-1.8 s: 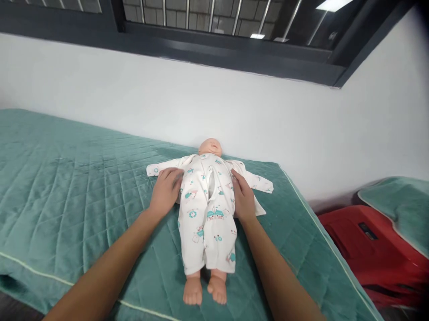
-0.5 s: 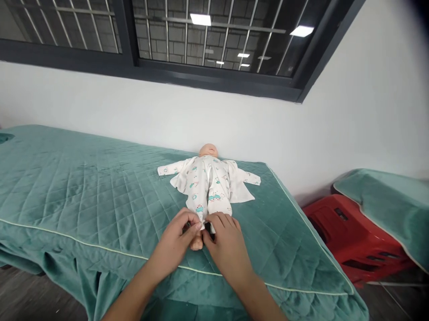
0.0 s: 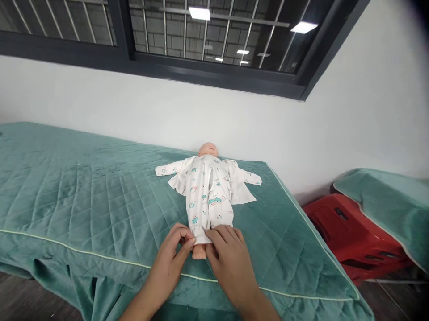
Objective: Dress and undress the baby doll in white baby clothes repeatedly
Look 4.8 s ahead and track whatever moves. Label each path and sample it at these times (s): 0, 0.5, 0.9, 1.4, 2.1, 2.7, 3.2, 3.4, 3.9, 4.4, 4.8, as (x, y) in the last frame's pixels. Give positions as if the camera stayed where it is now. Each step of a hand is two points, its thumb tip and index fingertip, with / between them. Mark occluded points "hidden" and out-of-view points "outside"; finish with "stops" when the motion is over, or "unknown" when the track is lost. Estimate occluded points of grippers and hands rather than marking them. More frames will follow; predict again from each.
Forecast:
white printed baby pants: (208, 198) (210, 198) (210, 201) (210, 198) (210, 198) (210, 204) (209, 205) (209, 203) (209, 205) (209, 211) (209, 203)
left hand: (191, 237)/(193, 245) (195, 236)/(200, 236) (194, 253)/(199, 246) (225, 237)/(225, 234) (214, 232)/(221, 231) (211, 255)/(220, 243) (191, 255)/(196, 247) (192, 247)/(194, 252) (182, 248)/(187, 248) (192, 200)/(197, 192) (201, 195)/(204, 185)
right hand: (213, 241)/(205, 238) (212, 242)/(205, 242) (222, 250)/(214, 243) (232, 238)/(225, 233) (235, 247)/(230, 243) (238, 262)/(234, 258) (216, 252)/(207, 241) (214, 245)/(206, 243) (217, 256)/(210, 246) (224, 204)/(220, 201) (227, 204)/(223, 206)

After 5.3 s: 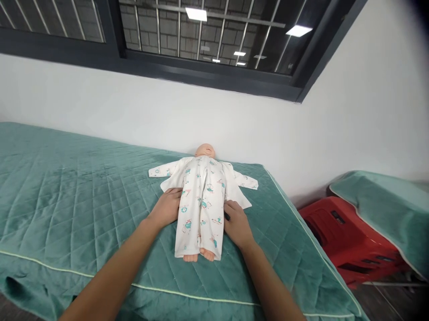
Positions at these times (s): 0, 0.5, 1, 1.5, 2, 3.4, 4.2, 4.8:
left hand: (187, 205)/(191, 201) (185, 207)/(192, 205) (185, 214)/(190, 215) (170, 190)/(171, 187) (166, 182)/(164, 179) (208, 170)/(206, 177) (206, 155)/(208, 155) (206, 155)/(208, 157)
right hand: (222, 212)/(218, 215) (225, 212)/(220, 214) (225, 213)/(226, 224) (249, 202)/(245, 196) (231, 191)/(235, 192) (210, 157)/(214, 162) (215, 159)/(212, 161) (211, 157)/(208, 156)

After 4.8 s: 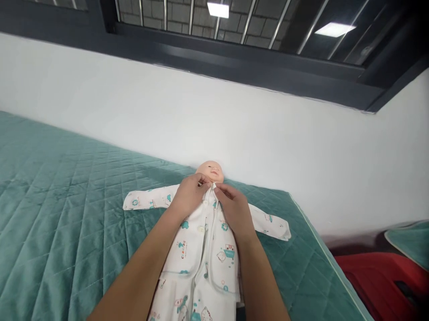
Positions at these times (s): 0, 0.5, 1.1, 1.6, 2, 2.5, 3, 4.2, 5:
white printed baby shirt: (206, 227) (205, 230) (205, 229) (204, 229) (204, 229) (204, 231) (203, 232) (201, 234) (200, 234)
left hand: (210, 184)/(212, 187) (207, 190)/(214, 188) (206, 188)/(213, 187) (209, 187)/(216, 189) (206, 186)/(215, 186) (206, 186)/(213, 188) (207, 207)/(205, 212) (208, 212)/(210, 210) (203, 216)/(205, 213)
right hand: (217, 189)/(212, 185) (209, 196)/(211, 190) (210, 197)/(211, 186) (223, 195)/(213, 193) (218, 194)/(212, 190) (213, 198)/(220, 209) (215, 216)/(224, 222) (212, 217)/(211, 212) (204, 222)/(206, 204)

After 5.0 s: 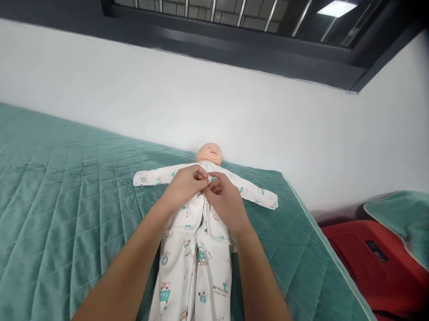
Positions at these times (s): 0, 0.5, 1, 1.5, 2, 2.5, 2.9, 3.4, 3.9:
left hand: (205, 183)/(207, 181) (204, 184)/(206, 179) (204, 184)/(205, 183) (202, 183)/(201, 186) (204, 200)/(203, 202) (210, 199)/(211, 200) (207, 198)/(208, 196) (207, 199)/(203, 200) (202, 204)/(206, 201)
right hand: (206, 188)/(207, 175) (208, 188)/(208, 177) (214, 180)/(212, 181) (210, 185)/(217, 196) (210, 201)/(223, 212) (217, 193)/(218, 208) (211, 190)/(210, 205) (210, 190)/(209, 201) (210, 189)/(209, 199)

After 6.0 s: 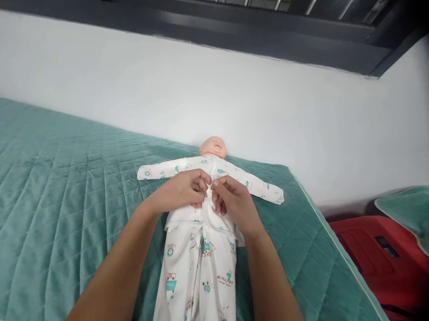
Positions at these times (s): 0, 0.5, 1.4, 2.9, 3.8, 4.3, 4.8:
left hand: (201, 199)/(211, 188) (206, 189)/(206, 180) (212, 173)/(220, 171) (212, 166)/(219, 156) (165, 176)/(162, 159) (143, 174)/(147, 161) (134, 174)/(143, 162)
right hand: (214, 180)/(216, 193) (232, 173)/(228, 181) (217, 182)/(217, 166) (221, 180)/(214, 176) (251, 186)/(256, 176) (269, 197)/(274, 191) (269, 197)/(274, 192)

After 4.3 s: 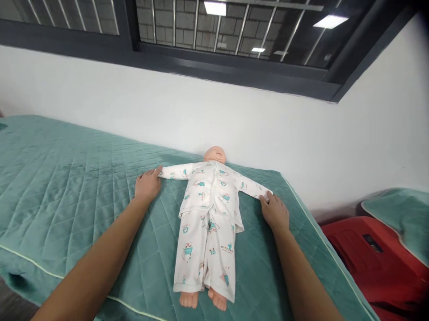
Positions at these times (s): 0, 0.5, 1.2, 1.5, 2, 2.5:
left hand: (159, 176)/(161, 166) (152, 176)/(158, 167) (152, 179)/(155, 172) (152, 189)/(154, 177) (167, 261)/(175, 247) (179, 286)/(181, 287)
right hand: (262, 196)/(267, 192) (262, 196)/(267, 193) (262, 195)/(268, 192) (261, 198)/(271, 193) (238, 264)/(242, 238) (206, 292)/(197, 284)

